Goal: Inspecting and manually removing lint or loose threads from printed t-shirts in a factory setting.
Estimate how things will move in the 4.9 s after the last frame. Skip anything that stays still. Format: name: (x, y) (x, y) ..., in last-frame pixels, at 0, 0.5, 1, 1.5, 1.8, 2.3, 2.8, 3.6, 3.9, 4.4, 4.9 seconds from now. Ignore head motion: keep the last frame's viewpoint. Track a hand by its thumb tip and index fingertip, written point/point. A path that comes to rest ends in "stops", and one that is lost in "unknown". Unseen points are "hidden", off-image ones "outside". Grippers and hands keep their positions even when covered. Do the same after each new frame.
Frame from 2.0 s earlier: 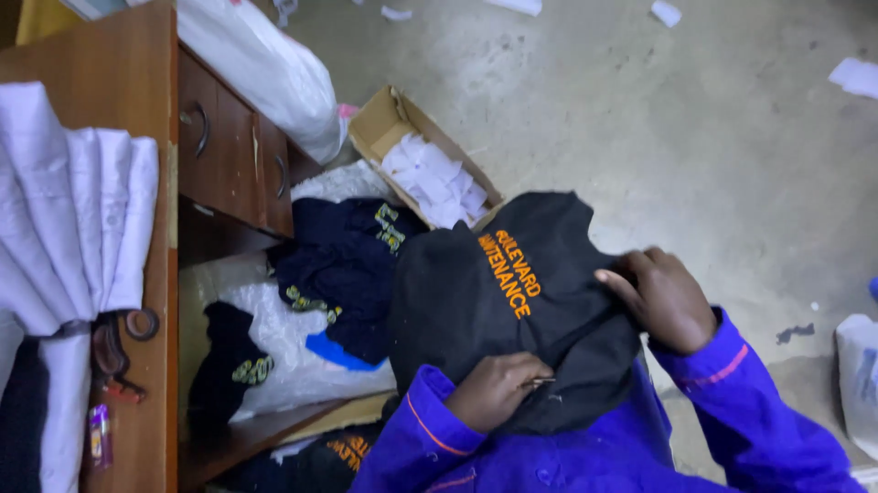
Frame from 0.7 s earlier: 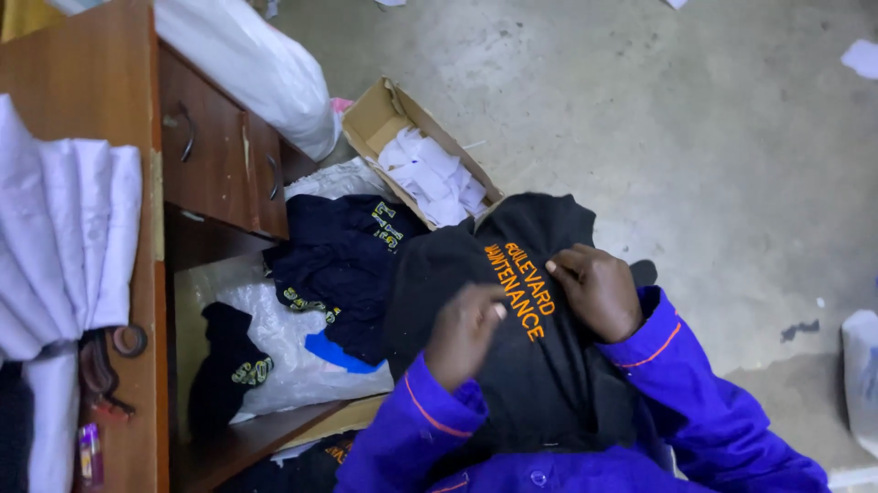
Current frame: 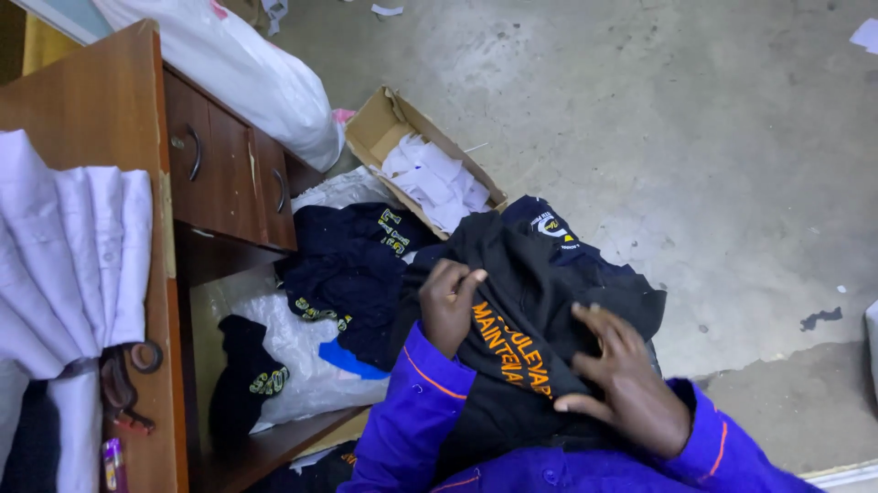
black t-shirt with orange lettering: (528, 342) (505, 342) (537, 332) (501, 306) (500, 311) (509, 319) stops
purple thread snips: hidden hidden hidden (552, 384) (561, 386) (528, 378) stops
left hand: (478, 270)/(469, 282) (437, 292)/(426, 315) (517, 291)/(508, 307) (548, 379)/(563, 346) (581, 414)/(588, 373) (542, 378)/(533, 339) (539, 380)/(536, 358) (548, 376)/(538, 351) stops
right hand: (553, 408)/(575, 367) (526, 387)/(506, 381) (555, 347)/(547, 346) (562, 290)/(540, 282) (567, 292)/(543, 276) (571, 306)/(552, 292) (573, 313)/(551, 296) (568, 338)/(562, 293) stops

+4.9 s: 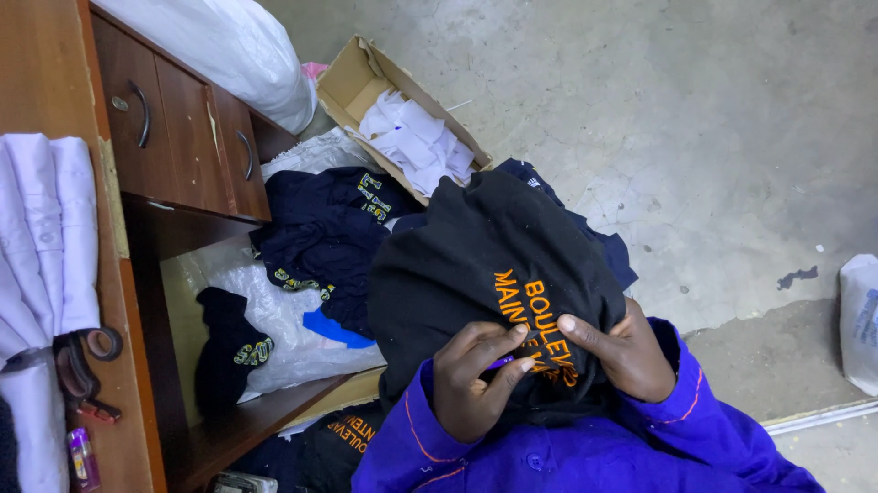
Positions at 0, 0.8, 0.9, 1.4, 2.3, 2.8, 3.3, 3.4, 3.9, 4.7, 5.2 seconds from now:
purple thread snips: (509, 360) (514, 357) (517, 356) (520, 348) (532, 367) (533, 366) (536, 364) (536, 363) (536, 363) (510, 363) (521, 355)
left hand: (530, 358)/(524, 331) (534, 355)/(527, 331) (530, 352)/(527, 335) (526, 346)/(524, 336) (546, 369)/(542, 351) (543, 371)/(541, 353) (541, 367)/(537, 352) (541, 368)/(537, 351) (540, 366)/(538, 354) (522, 362)/(518, 342) (523, 359)/(521, 346)
right hand: (559, 320)/(549, 273) (557, 321)/(546, 281) (555, 322)/(543, 287) (551, 325)/(545, 275) (549, 314)/(548, 264) (547, 315)/(545, 271) stops

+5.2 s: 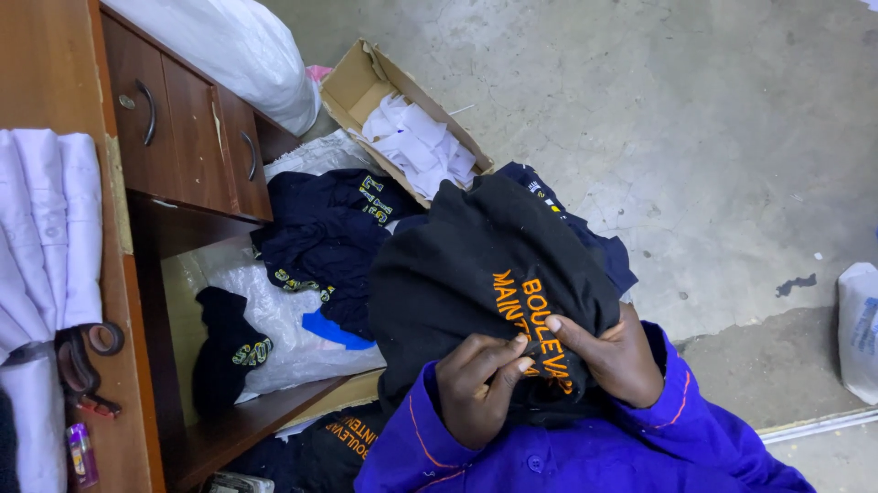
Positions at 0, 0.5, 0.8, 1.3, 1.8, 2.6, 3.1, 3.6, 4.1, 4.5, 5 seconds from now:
black t-shirt with orange lettering: (494, 294) (497, 295) (497, 296) (497, 297) (490, 301) (511, 298) (515, 285) (512, 285) (501, 275) (508, 280) (516, 277)
purple thread snips: (524, 353) (526, 353) (529, 351) (499, 354) (500, 421) (532, 399) (547, 388) (518, 365) (524, 356) (493, 328) (561, 362)
left hand: (526, 358)/(524, 345) (528, 357)/(525, 344) (525, 353)/(524, 339) (518, 352)/(508, 325) (536, 442)/(535, 446) (451, 260)/(475, 257) (527, 375)/(581, 371) (542, 356)/(556, 348) (529, 360)/(541, 374) (518, 334)/(529, 348) (565, 364)/(569, 360)
right hand: (548, 319)/(544, 285) (560, 311)/(543, 277) (559, 313)/(541, 280) (566, 360)/(547, 322) (555, 395)/(528, 358) (583, 353)/(547, 344) (679, 232)/(672, 227) (671, 200)/(706, 163) (525, 247)/(504, 226) (614, 227)/(627, 198) (656, 249)/(655, 250)

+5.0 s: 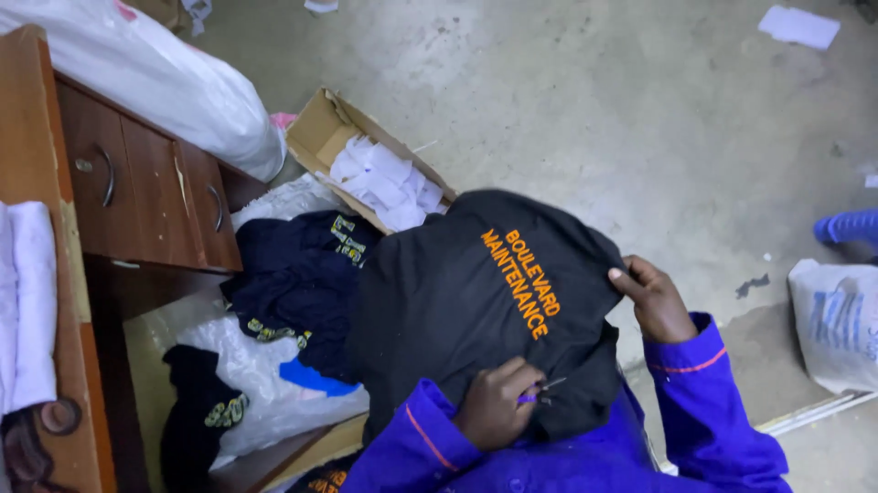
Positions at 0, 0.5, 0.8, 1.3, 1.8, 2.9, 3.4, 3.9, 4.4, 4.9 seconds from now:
black t-shirt with orange lettering: (487, 312) (471, 321) (476, 316) stops
purple thread snips: (536, 393) (574, 431) (503, 363) (515, 355) stops
left hand: (540, 395)/(544, 390) (589, 440)/(588, 435) (531, 370)/(519, 340) (516, 368)/(509, 333) (515, 368)/(508, 333) (515, 369)/(508, 333) (515, 368)/(508, 333) (511, 367)/(509, 336) stops
right hand: (613, 272)/(612, 273) (530, 350)/(505, 319) (541, 321)/(530, 284) (538, 334)/(532, 275) (537, 337)/(532, 285) (537, 338)/(530, 284) (534, 339)/(529, 285) (533, 340)/(528, 285) (532, 342)/(529, 287) (532, 343)/(527, 292)

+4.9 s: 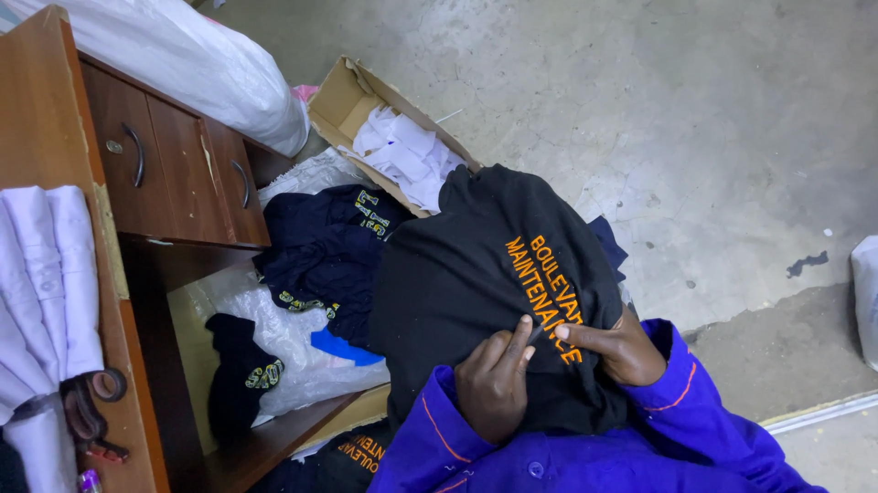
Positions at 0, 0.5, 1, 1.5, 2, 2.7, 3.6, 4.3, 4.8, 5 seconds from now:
black t-shirt with orange lettering: (499, 299) (519, 301) (527, 304) (520, 301) (526, 301) (537, 294) (542, 300) (532, 295) (525, 296) (523, 304)
purple thread snips: (532, 340) (532, 356) (541, 358) (533, 360) (540, 378) (551, 356) (552, 356) (554, 356) stops
left hand: (530, 348)/(526, 318) (540, 359)/(531, 323) (541, 365)/(541, 331) (535, 365)/(535, 334) (557, 380)/(556, 345) (564, 361)/(561, 326) (560, 360)/(562, 328) (557, 363)/(563, 333) (551, 357)/(556, 334) (552, 353)/(559, 334)
right hand: (554, 330)/(550, 275) (571, 307)/(555, 267) (571, 311)/(557, 268) (571, 307)/(552, 271) (585, 303)/(565, 265) (595, 312)/(574, 266) (585, 322)/(572, 269) (578, 330)/(571, 267) stops

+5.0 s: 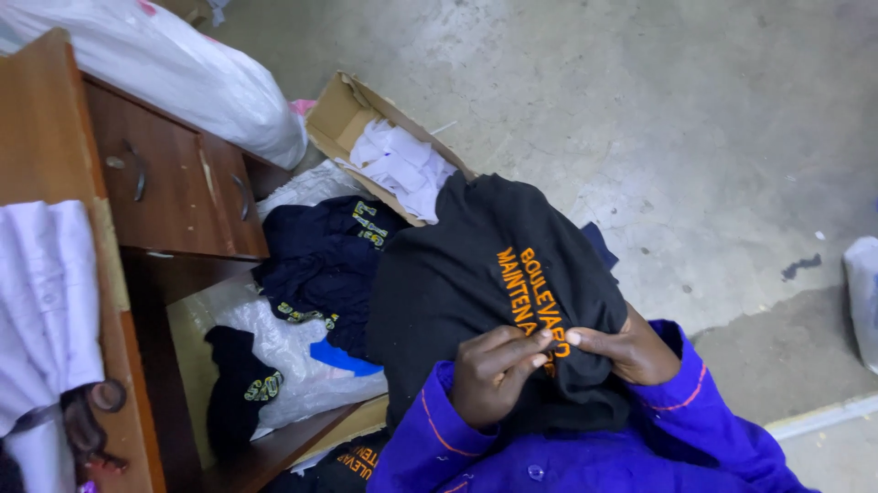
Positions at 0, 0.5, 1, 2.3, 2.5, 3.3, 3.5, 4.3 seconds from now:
black t-shirt with orange lettering: (497, 299) (436, 330) (364, 315) (332, 285) (337, 319) outside stops
purple thread snips: (546, 351) (506, 412) (397, 324) (220, 286) hidden hidden hidden outside
navy t-shirt with yellow print: (318, 283) (318, 283) (318, 283) (265, 299) (258, 266) (399, 271) (432, 260) (447, 421)
left hand: (542, 353)/(547, 334) (515, 409)/(539, 389) (400, 333)/(417, 310) (214, 300)/(203, 283) (264, 332)/(253, 326) (317, 376)/(263, 342) (350, 326)/(301, 297) (177, 442)/(190, 430)
right hand: (565, 333)/(554, 273) (560, 388)/(538, 352) (529, 255)/(528, 220) (426, 315)/(409, 291) (429, 323)/(411, 298) (440, 251)/(422, 241) (468, 200)/(438, 183) (681, 361)/(718, 362)

